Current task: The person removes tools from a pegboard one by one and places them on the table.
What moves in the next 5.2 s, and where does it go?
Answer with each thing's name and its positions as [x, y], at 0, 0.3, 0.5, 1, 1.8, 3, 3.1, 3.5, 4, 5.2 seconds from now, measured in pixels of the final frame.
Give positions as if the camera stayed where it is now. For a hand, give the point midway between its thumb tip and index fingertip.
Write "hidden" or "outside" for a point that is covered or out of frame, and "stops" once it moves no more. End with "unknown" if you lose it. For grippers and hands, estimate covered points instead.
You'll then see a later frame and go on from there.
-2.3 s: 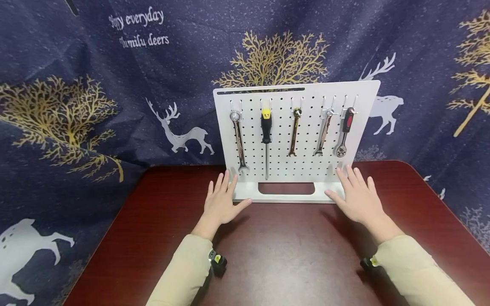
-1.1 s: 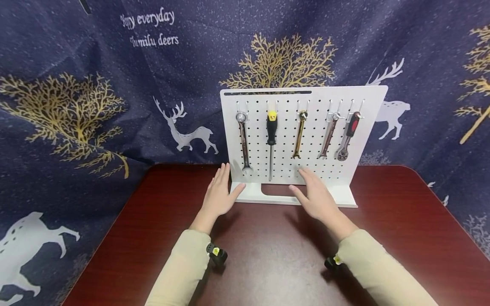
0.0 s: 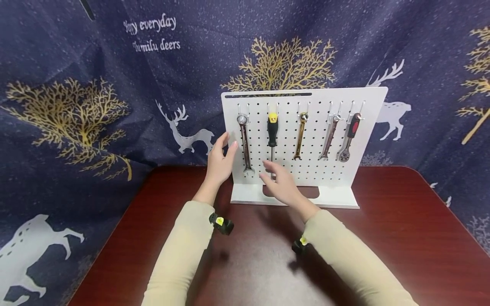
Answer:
large silver combination wrench: [246, 145] [246, 145] [246, 145] [246, 145] [245, 156] [246, 163] [245, 165] [244, 182] [241, 199] [239, 225]
left hand: [230, 136] [232, 124] [234, 118] [238, 114] [240, 118] [242, 123] [242, 127] [241, 144] [237, 160] [238, 183]
right hand: [261, 167] [255, 162] [251, 159] [248, 161] [246, 182] [245, 191] [245, 193] [244, 205] [241, 221] [237, 228]

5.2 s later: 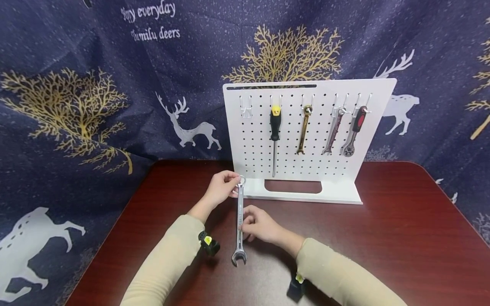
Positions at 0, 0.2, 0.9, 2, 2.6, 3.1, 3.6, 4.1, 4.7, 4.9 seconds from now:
large silver combination wrench: [240, 220] [240, 223] [239, 236] stops
left hand: [239, 178] [239, 181] [236, 194] [234, 197] [234, 197] [238, 187] [252, 167] [265, 142] [273, 115] [274, 110]
right hand: [238, 223] [238, 220] [240, 218] [242, 217] [243, 215] [252, 203] [267, 182] [275, 170] [275, 164] [274, 164]

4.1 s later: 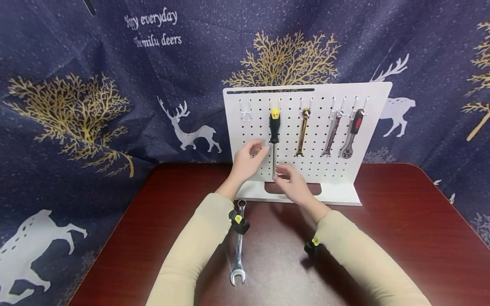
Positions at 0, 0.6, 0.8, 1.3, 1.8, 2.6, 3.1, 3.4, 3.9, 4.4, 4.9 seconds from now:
black and yellow screwdriver: [274, 142] [274, 142] [275, 142] [275, 145] [275, 150] [274, 151] [276, 153] [276, 157] [271, 168] [267, 181] [262, 195]
left hand: [264, 144] [272, 118] [273, 113] [274, 113] [275, 115] [275, 116] [277, 118] [276, 121] [271, 132] [265, 147] [261, 161]
right hand: [275, 172] [274, 166] [274, 167] [273, 172] [272, 178] [271, 180] [272, 181] [272, 184] [269, 194] [265, 206] [259, 222]

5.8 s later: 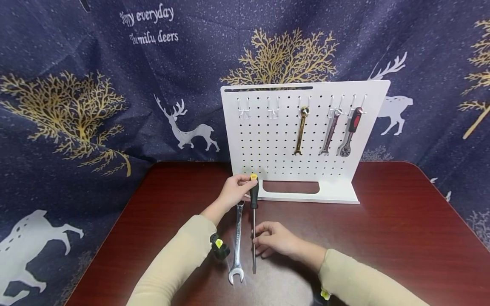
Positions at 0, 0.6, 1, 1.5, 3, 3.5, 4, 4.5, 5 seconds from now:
black and yellow screwdriver: [254, 217] [251, 229] [250, 233] [248, 236] [248, 239] [251, 244] stops
left hand: [255, 182] [253, 192] [250, 195] [247, 200] [245, 202] [245, 198] [257, 186] [274, 164] [290, 141]
right hand: [252, 240] [257, 216] [254, 210] [253, 212] [254, 212] [260, 208] [274, 196] [290, 179] [302, 161]

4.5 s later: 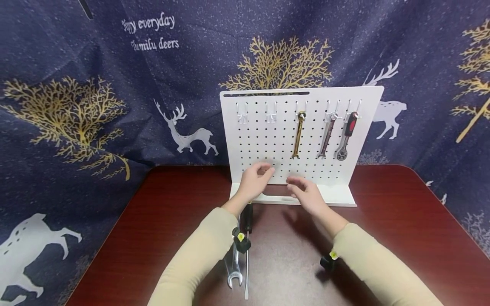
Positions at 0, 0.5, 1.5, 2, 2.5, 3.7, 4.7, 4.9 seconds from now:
gold combination wrench: [298, 136] [298, 136] [298, 136] [298, 137] [301, 141] [307, 148] stops
left hand: [272, 167] [288, 144] [302, 112] [303, 113] [303, 114] stops
right hand: [288, 182] [300, 164] [298, 152] [297, 154] [297, 160] [307, 174] stops

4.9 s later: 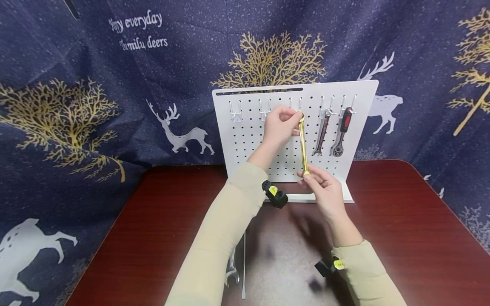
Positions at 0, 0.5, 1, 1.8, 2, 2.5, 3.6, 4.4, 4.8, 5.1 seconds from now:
gold combination wrench: [302, 144] [296, 152] [289, 162] [276, 177] [273, 181] [269, 193] [260, 212] [258, 226] [258, 228] [258, 230]
left hand: [299, 114] [294, 122] [289, 133] [274, 150] [271, 155] [266, 168] [257, 187] [258, 198] [253, 200] [252, 204]
right hand: [304, 171] [296, 179] [288, 188] [276, 200] [272, 204] [269, 211] [259, 223] [261, 204] stops

